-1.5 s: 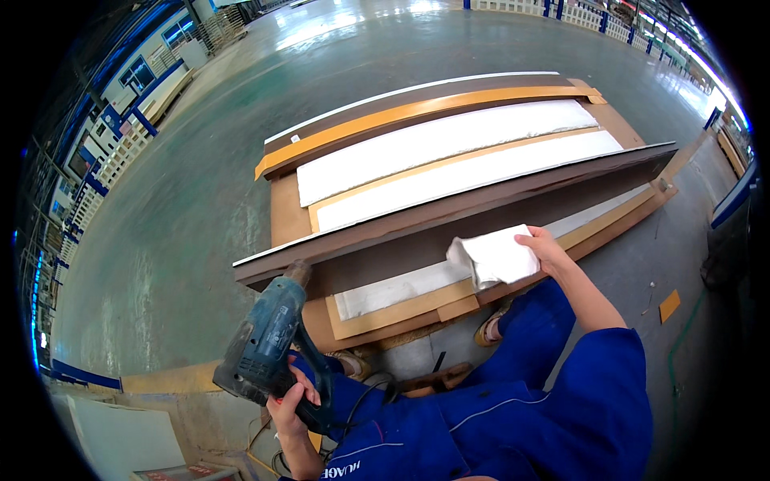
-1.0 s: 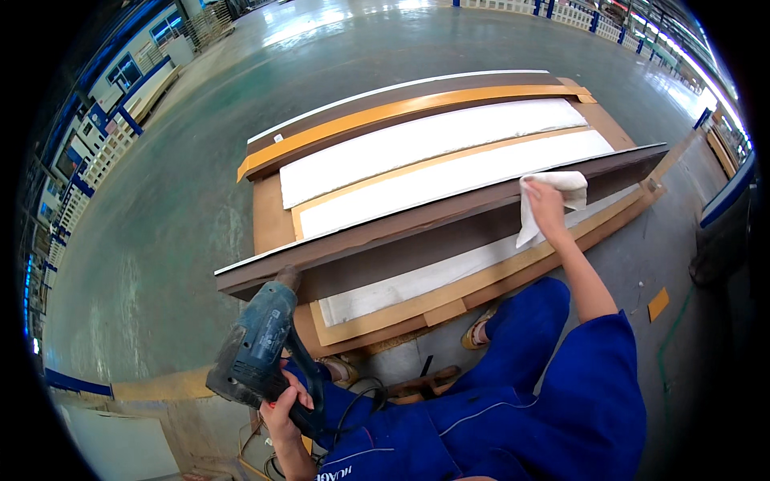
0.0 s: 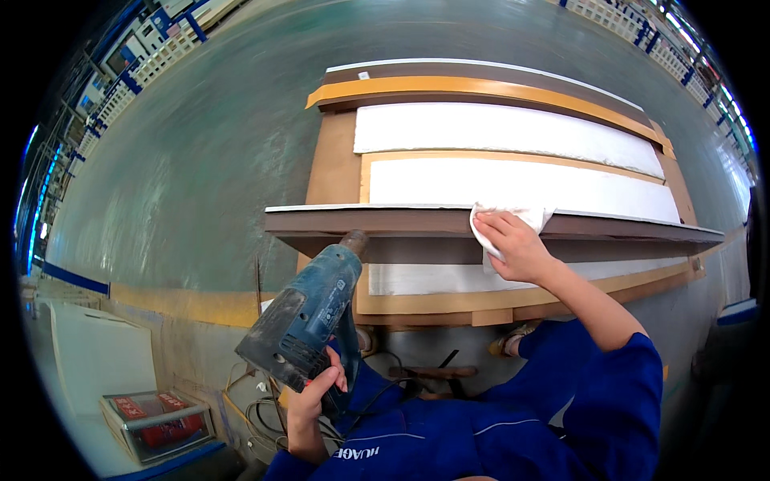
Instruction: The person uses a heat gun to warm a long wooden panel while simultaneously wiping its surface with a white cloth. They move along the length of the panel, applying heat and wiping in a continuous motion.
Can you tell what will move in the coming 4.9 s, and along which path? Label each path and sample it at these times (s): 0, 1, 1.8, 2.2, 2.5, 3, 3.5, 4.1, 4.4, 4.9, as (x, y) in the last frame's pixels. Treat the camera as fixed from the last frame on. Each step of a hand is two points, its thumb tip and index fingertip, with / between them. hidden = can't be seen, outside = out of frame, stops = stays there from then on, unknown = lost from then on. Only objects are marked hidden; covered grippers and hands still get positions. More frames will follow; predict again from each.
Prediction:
blue heat gun: (306, 317) (257, 314) (234, 316) (227, 318) (233, 325) (308, 319) (287, 314) (253, 327) (241, 333) (210, 341)
white cloth: (517, 221) (386, 215) (331, 210) (320, 211) (422, 215) (585, 227) (506, 219) (389, 212) (348, 209) (294, 222)
left hand: (333, 368)/(327, 335) (284, 353)/(278, 325) (262, 345)/(256, 323) (260, 351)/(250, 328) (270, 362)/(259, 336) (341, 371)/(331, 340) (322, 362)/(312, 332) (285, 367)/(279, 339) (273, 366)/(266, 341) (246, 376)/(236, 350)
right hand: (498, 253)/(480, 223) (370, 247)/(348, 221) (320, 241)/(298, 220) (311, 238)/(296, 220) (407, 245)/(385, 219) (575, 251)/(560, 224) (479, 252)/(471, 226) (366, 244)/(355, 221) (329, 244)/(319, 221) (286, 269)/(269, 255)

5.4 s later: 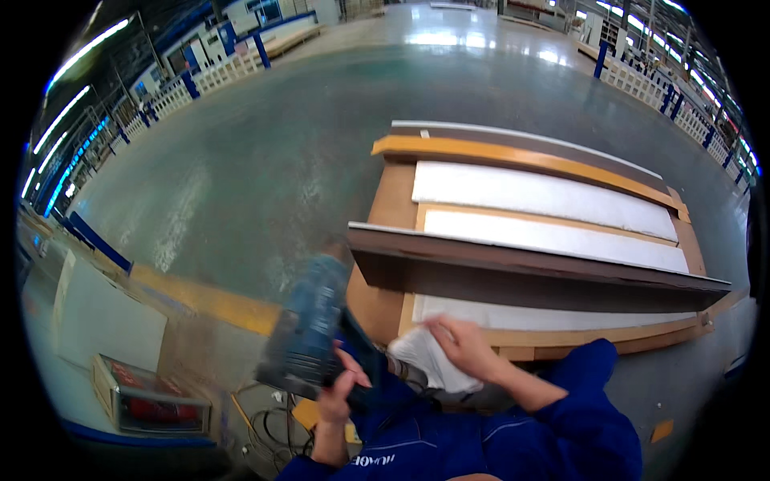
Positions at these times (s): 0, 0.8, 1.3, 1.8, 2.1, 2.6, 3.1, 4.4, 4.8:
blue heat gun: (306, 327) (586, 334) (608, 329) (587, 313) (576, 317) (547, 316) (582, 336) (657, 320) (641, 298)
white cloth: (431, 358) (528, 409) (552, 393) (411, 324) (295, 266) (412, 238) (457, 245) (550, 255) (452, 243)
left hand: (352, 374)/(337, 340) (493, 342)/(499, 318) (539, 374)/(561, 339) (398, 293)/(409, 295) (277, 262)/(269, 252) (420, 257)/(420, 249) (444, 276)/(458, 264) (554, 286)/(553, 271) (449, 275)/(448, 258)
right hand: (433, 332)/(426, 324) (523, 388)/(526, 371) (569, 396)/(559, 375) (563, 367)/(561, 350) (560, 369)/(556, 348) (538, 351)/(538, 348) (569, 369)/(571, 365) (647, 347)/(645, 342) (641, 330)/(634, 326)

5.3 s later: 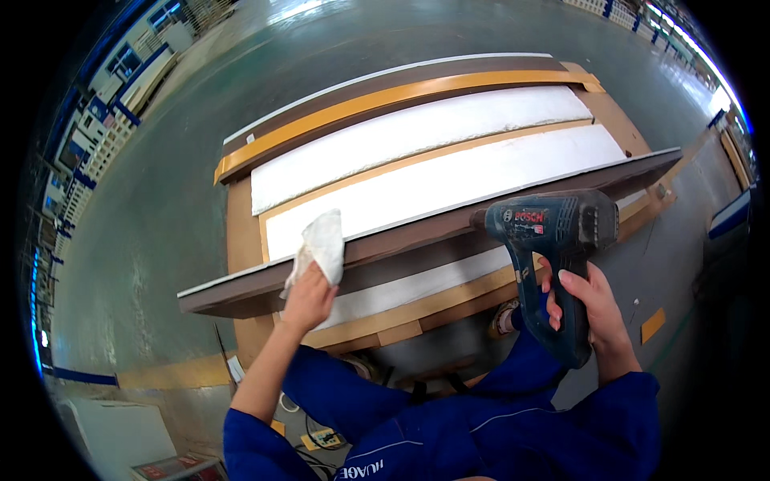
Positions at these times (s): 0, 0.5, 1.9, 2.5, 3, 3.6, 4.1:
blue heat gun: (552, 234) (603, 211) (548, 225) (357, 254) (371, 246) (396, 234) (412, 233)
white cloth: (320, 247) (407, 221) (357, 235) (240, 272) (274, 265) (305, 255) (331, 244)
left hand: (333, 289)/(331, 268) (415, 263)/(422, 237) (373, 266)/(375, 248) (256, 301)/(250, 280) (289, 295)/(291, 276) (315, 285)/(319, 266) (340, 276)/(345, 255)
right hand: (565, 272)/(549, 264) (612, 241)/(598, 244) (572, 262)/(554, 247) (381, 276)/(375, 282) (390, 269)/(401, 288) (414, 254)/(418, 271) (426, 254)/(427, 270)

